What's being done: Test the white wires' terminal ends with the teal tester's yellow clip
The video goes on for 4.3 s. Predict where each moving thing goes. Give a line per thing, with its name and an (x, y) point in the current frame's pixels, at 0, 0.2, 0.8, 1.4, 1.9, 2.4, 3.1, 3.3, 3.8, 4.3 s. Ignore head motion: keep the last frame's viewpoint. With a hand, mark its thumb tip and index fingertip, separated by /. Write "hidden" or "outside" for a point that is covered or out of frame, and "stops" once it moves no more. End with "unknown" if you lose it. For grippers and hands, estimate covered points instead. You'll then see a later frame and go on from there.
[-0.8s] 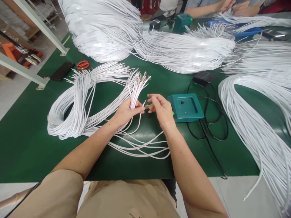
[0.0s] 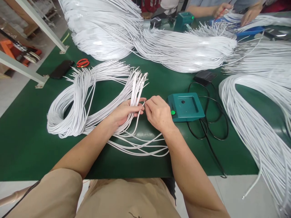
right hand: (147, 104)/(145, 109) (151, 103)/(149, 101) (149, 100)/(146, 102) (145, 103)/(146, 105) (150, 96)/(149, 101) (145, 105)/(143, 104) (158, 105)/(154, 104) (159, 105)/(156, 105) (160, 104)/(156, 105) (168, 99)/(171, 91)

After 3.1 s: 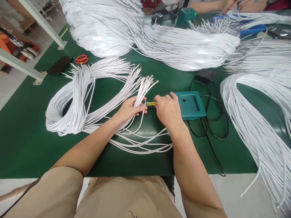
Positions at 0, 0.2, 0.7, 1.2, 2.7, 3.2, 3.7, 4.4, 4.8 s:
bunch of white wires: (139, 99) (139, 99) (140, 100) (140, 100) (132, 94) (135, 97) stops
left hand: (147, 107)/(146, 99) (147, 107)/(146, 100) (147, 109)/(146, 101) (147, 109)/(146, 102) (144, 101)/(135, 102) (147, 107)/(139, 104) (146, 107)/(138, 105) (146, 107)/(149, 99) (146, 106)/(145, 99)
right hand: (159, 103)/(155, 102) (160, 104)/(157, 104) (161, 102)/(157, 103) (170, 98)/(173, 89) (140, 104)/(143, 107) (144, 100)/(145, 102) (146, 102)/(144, 95) (149, 99)/(148, 102) (150, 102)/(149, 103)

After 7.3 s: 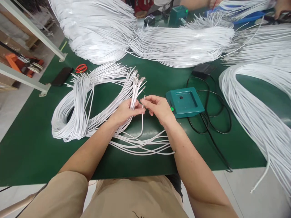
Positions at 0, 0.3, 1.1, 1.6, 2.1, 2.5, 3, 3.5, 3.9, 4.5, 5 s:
bunch of white wires: (134, 100) (135, 100) (135, 100) (136, 100) (136, 100) (136, 99) (138, 101) (138, 102) (136, 99) (141, 102) (135, 102)
left hand: (146, 111)/(137, 107) (146, 111)/(139, 108) (145, 108)/(137, 108) (144, 107)/(144, 96) (143, 106)/(144, 99) (143, 106)/(143, 100) (145, 108)/(144, 102) (144, 108)/(144, 102) (142, 107)/(141, 104) (143, 106)/(145, 106) (145, 114)/(135, 112)
right hand: (141, 100)/(142, 103) (144, 99)/(145, 101) (144, 96)/(142, 103) (143, 100)/(143, 102) (142, 101)/(143, 104) (155, 102)/(152, 100) (158, 102)/(155, 104) (168, 95)/(172, 86) (137, 116)/(136, 118) (146, 97)/(149, 100) (143, 103)/(147, 108)

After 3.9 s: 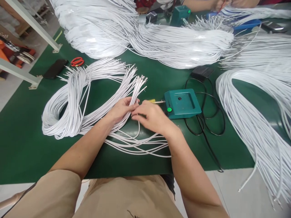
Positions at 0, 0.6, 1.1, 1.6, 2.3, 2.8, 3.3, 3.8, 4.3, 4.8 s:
bunch of white wires: (134, 97) (139, 101) (134, 100) (133, 98) (133, 99) (132, 99) (130, 97) (132, 98) (134, 99) (137, 101)
left hand: (140, 105)/(139, 102) (141, 105)/(143, 105) (142, 114)/(133, 111) (144, 108)/(134, 107) (144, 107)/(135, 108) (143, 108)/(133, 108) (142, 105)/(132, 105) (141, 106)/(142, 94) (143, 107)/(142, 98) (144, 108)/(143, 101)
right hand: (134, 115)/(133, 117) (145, 95)/(147, 99) (141, 102)/(145, 107) (151, 89)/(147, 97) (145, 96)/(143, 97) (146, 94)/(142, 101) (140, 99)/(140, 98) (145, 99)/(142, 104) (156, 103)/(153, 103) (157, 102)/(153, 104)

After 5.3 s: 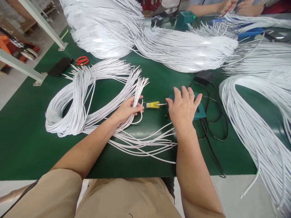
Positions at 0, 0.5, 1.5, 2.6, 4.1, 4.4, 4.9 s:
left hand: (145, 108)/(144, 99) (142, 102)/(142, 100) (152, 116)/(137, 113) (147, 110)/(140, 110) (145, 111)/(145, 101) (144, 110)/(144, 101) (146, 109)/(147, 101)
right hand: (170, 97)/(174, 88) (135, 124)/(139, 125) (155, 104)/(156, 103) (149, 97)/(148, 106) (143, 106)/(144, 111) (152, 103)/(151, 101) (160, 104)/(158, 106)

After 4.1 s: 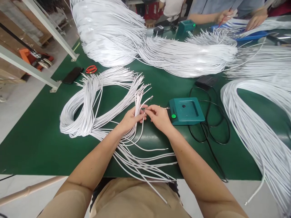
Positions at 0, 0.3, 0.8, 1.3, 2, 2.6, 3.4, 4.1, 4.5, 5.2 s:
bunch of white wires: (137, 109) (137, 108) (141, 108) (143, 108) (137, 110) (115, 132) (110, 115) (107, 118) (108, 118) (106, 118)
teal tester box: (186, 111) (186, 111) (186, 111) (186, 111) (178, 115) (144, 109) (148, 101) stops
yellow clip: hidden (152, 109) (153, 110) (155, 110) (155, 110) (127, 110) (121, 111) (115, 111) (115, 111) (119, 109)
left hand: (146, 115)/(147, 106) (146, 114)/(146, 106) (147, 113)/(148, 106) (148, 113)/(149, 108) (146, 115)/(147, 111) (125, 131)/(131, 132) (122, 117)/(124, 110) (121, 117)/(115, 117) (122, 118)/(117, 116) (118, 118)/(120, 110)
right hand: (145, 110)/(146, 115) (153, 108)/(152, 106) (161, 109)/(159, 110) (163, 106)/(163, 102) (180, 123)/(172, 103) (152, 115)/(138, 99) (118, 112)/(121, 113) (117, 109)/(120, 114) (112, 108)/(118, 115) (120, 111)/(121, 117)

